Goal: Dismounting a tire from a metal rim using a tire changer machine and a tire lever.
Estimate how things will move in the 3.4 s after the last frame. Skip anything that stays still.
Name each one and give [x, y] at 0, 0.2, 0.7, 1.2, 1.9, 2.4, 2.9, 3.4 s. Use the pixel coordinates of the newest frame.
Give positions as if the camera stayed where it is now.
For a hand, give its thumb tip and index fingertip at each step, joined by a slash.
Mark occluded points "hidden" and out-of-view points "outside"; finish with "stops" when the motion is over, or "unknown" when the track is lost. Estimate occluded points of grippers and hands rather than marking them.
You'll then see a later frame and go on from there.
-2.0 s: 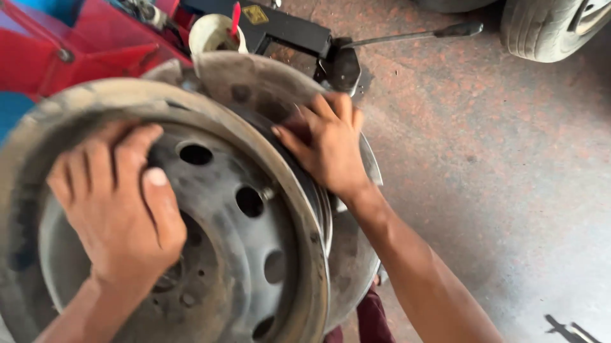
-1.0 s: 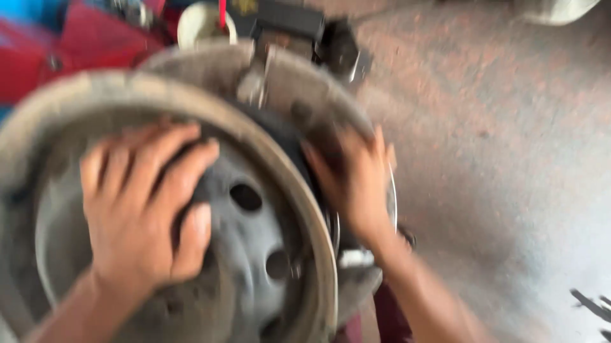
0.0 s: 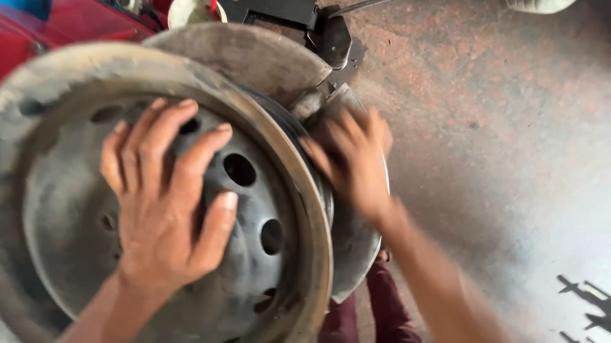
grey steel wheel rim: [153, 210] [148, 206] [154, 205] [158, 225] [145, 212] [155, 209] [144, 231] [148, 211]
red and green sandpaper piece: [327, 145] [342, 190] [344, 241] [338, 178] [345, 204] [342, 168] [342, 204] [312, 120]
left hand: [230, 189]/[219, 127] [229, 192]/[223, 131] [227, 186]/[222, 134] [226, 195]/[219, 137] [228, 203]/[226, 145] [219, 190]/[206, 131] [190, 190]/[153, 125] [205, 200]/[182, 132]
right hand: [312, 159]/[325, 144] [318, 174]/[335, 164] [324, 218]/[340, 206] [321, 174]/[340, 160] [326, 194]/[345, 181] [329, 168]/[346, 162] [321, 181]/[333, 168] [302, 135]/[318, 126]

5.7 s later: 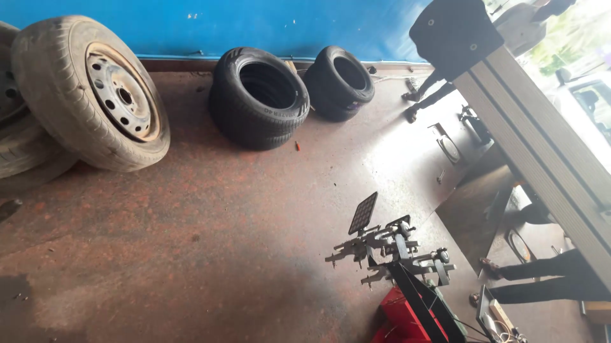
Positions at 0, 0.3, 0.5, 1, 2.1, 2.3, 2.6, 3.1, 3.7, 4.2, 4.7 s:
red and green sandpaper piece: hidden [154, 340] [185, 326] [142, 301] [132, 303] [133, 302] [170, 324] [127, 296] outside [102, 288] [162, 316]
right hand: [250, 336]/[242, 322] [181, 337]/[170, 327] [166, 339]/[167, 330] [125, 305]/[146, 290] [115, 315]/[127, 292] [108, 311]/[123, 281] [138, 324]/[148, 297] [111, 301]/[121, 281] outside/[162, 326] [97, 298]/[113, 273] [138, 320]/[150, 299]

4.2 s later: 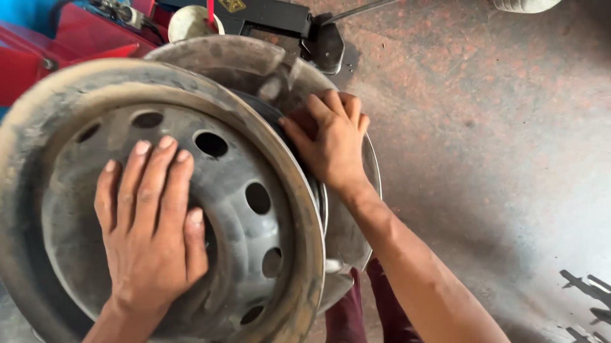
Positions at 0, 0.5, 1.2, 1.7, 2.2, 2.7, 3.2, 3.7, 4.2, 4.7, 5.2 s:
grey steel wheel rim: [158, 217] [159, 214] [171, 206] [166, 213] [158, 202] [162, 210] [153, 211] [156, 206] [158, 191] [158, 196] [160, 189]
red and green sandpaper piece: [303, 122] [340, 189] [347, 182] [305, 120] [339, 182] [313, 120] [335, 178] [310, 117] [331, 146] [342, 193] [318, 109]
left hand: [195, 209]/[184, 157] [182, 203]/[154, 150] [191, 200]/[165, 143] [187, 207]/[169, 154] [187, 205]/[178, 148] [194, 209]/[170, 151] [185, 205]/[147, 144] [194, 207]/[172, 146] [195, 197]/[171, 139] [194, 199]/[171, 143] [195, 191]/[177, 136]
right hand: [295, 129]/[317, 112] [319, 177]/[337, 164] [325, 170]/[339, 152] [293, 130]/[310, 114] [317, 176]/[334, 153] [294, 118]/[320, 117] [310, 169]/[326, 155] [295, 115]/[311, 101] [307, 149]/[328, 143] [320, 190]/[336, 180] [303, 115]/[322, 108]

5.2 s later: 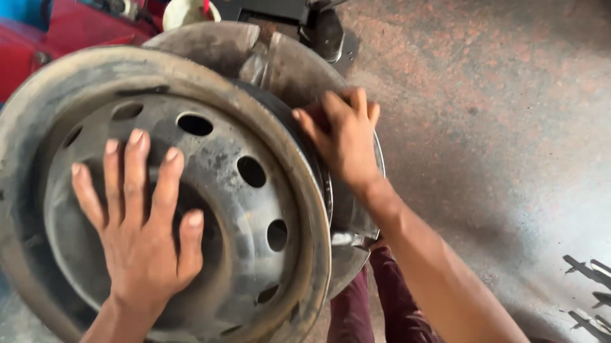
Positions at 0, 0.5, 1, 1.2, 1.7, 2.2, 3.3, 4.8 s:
grey steel wheel rim: [160, 208] [152, 214] [159, 214] [148, 217] [154, 209] [157, 204] [153, 202] [165, 193]
red and green sandpaper piece: [318, 116] [340, 178] [322, 143] [337, 201] [306, 120] [314, 117] [314, 117] [343, 163]
left hand: [196, 208]/[176, 153] [190, 214]/[171, 158] [175, 201]/[116, 146] [168, 202]/[112, 146] [174, 198]/[138, 139] [170, 195]/[139, 137] [189, 206]/[180, 148] [181, 191]/[185, 137]
right hand: [303, 123]/[323, 116] [322, 172]/[339, 161] [307, 138]/[326, 122] [323, 182]/[344, 161] [291, 117]/[306, 99] [301, 134]/[319, 122] [296, 115]/[318, 113] [324, 173]/[343, 178]

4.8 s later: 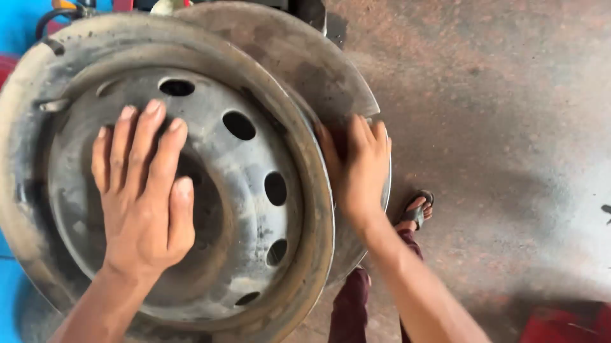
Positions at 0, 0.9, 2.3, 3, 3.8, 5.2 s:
grey steel wheel rim: [167, 181] [151, 189] [136, 198] [138, 190] [158, 193] [163, 186]
red and green sandpaper piece: [338, 138] [340, 171] [335, 141] [340, 149] [299, 92] [288, 71]
left hand: [182, 178]/[178, 125] [174, 177]/[165, 123] [172, 196]/[178, 152] [208, 148]/[130, 97] [165, 148]/[84, 127] [169, 158]/[89, 129]
right hand: [321, 151]/[341, 153] [320, 169]/[337, 158] [311, 129]/[323, 109] [319, 134]/[324, 115] [291, 96]/[305, 82] [279, 81]/[294, 70]

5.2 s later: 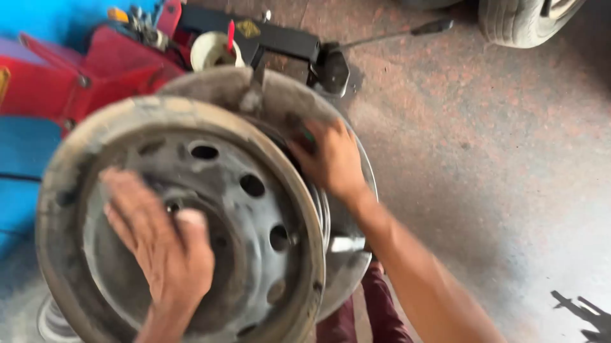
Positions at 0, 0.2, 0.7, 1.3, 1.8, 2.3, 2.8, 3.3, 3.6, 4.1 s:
grey steel wheel rim: [181, 233] [176, 238] [171, 230] [171, 223] [171, 229] [185, 232] [187, 233] [184, 248] stops
red and green sandpaper piece: [304, 140] [318, 162] [308, 152] [299, 138] [324, 177] [326, 169] [340, 191] [327, 176] [323, 171] [340, 207]
left hand: [192, 211]/[131, 174] [186, 195]/[119, 173] [206, 199]/[148, 159] [194, 201]/[143, 161] [195, 210]/[151, 165] [209, 172]/[117, 172] [244, 190]/[151, 157] [301, 221]/[233, 174] [293, 240]/[210, 197] [289, 249]/[231, 200]
right hand: [295, 147]/[309, 139] [290, 148]/[303, 140] [294, 162]/[306, 150] [289, 148]/[306, 143] [303, 167]/[314, 158] [310, 170]/[326, 164] [322, 181]/[338, 166] [313, 176]/[329, 163] [315, 175]/[335, 159] [321, 198]/[340, 179]

